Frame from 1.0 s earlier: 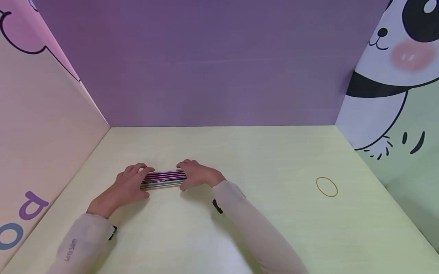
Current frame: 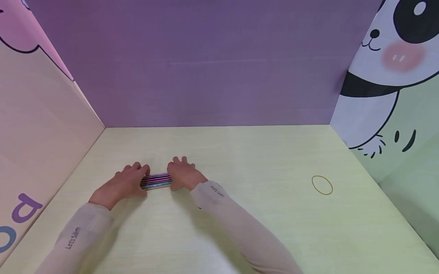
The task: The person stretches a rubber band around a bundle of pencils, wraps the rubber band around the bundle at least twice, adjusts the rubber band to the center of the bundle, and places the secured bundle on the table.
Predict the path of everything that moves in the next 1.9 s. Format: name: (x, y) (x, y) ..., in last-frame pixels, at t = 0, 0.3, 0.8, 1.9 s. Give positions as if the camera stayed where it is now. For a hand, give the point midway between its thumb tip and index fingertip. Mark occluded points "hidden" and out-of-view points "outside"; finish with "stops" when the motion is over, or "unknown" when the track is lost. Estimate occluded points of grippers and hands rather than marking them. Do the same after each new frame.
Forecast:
bundle of colored pencils: (157, 181) (158, 183) (159, 185) (191, 178)
left hand: (143, 184) (141, 185) (143, 187) (183, 189)
right hand: (170, 179) (170, 181) (168, 181) (205, 175)

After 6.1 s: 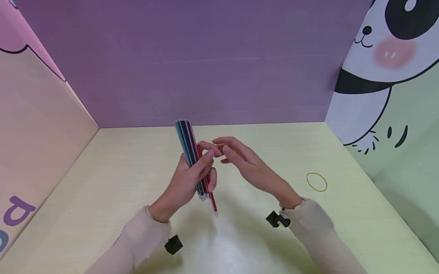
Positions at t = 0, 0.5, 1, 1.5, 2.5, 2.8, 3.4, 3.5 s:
bundle of colored pencils: (194, 161) (178, 136) (211, 148) (213, 146) (232, 176) (234, 179) (229, 179) (229, 177)
left hand: (210, 155) (189, 121) (222, 134) (230, 141) (244, 180) (242, 184) (234, 180) (232, 178)
right hand: (211, 147) (221, 138) (231, 141) (228, 139) (233, 133) (237, 130) (223, 148) (227, 144)

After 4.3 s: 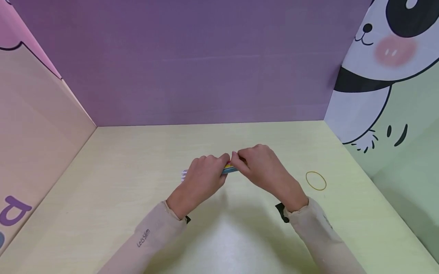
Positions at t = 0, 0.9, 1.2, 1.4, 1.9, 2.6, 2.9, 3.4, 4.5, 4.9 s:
bundle of colored pencils: (224, 170) (222, 166) (224, 170) (226, 169) (228, 170) (230, 169) (229, 171) (231, 173) (231, 177) (213, 171)
left hand: (217, 169) (215, 161) (216, 166) (219, 164) (221, 171) (235, 177) (236, 177) (237, 179) (236, 177) (223, 170)
right hand: (236, 162) (235, 159) (234, 162) (235, 161) (236, 161) (230, 153) (225, 142) (223, 143) (226, 139) (256, 142)

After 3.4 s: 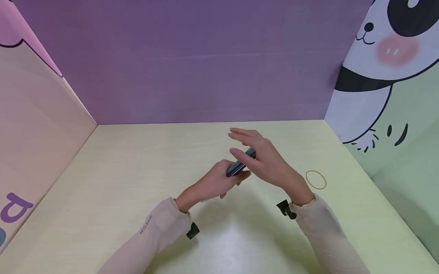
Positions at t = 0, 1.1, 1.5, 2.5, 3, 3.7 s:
bundle of colored pencils: (231, 171) (231, 176) (214, 169) (177, 176) (178, 179) hidden
left hand: (237, 178) (236, 176) (223, 169) (179, 167) (180, 169) unknown
right hand: (224, 142) (227, 137) (257, 141) (308, 174) (310, 163) unknown

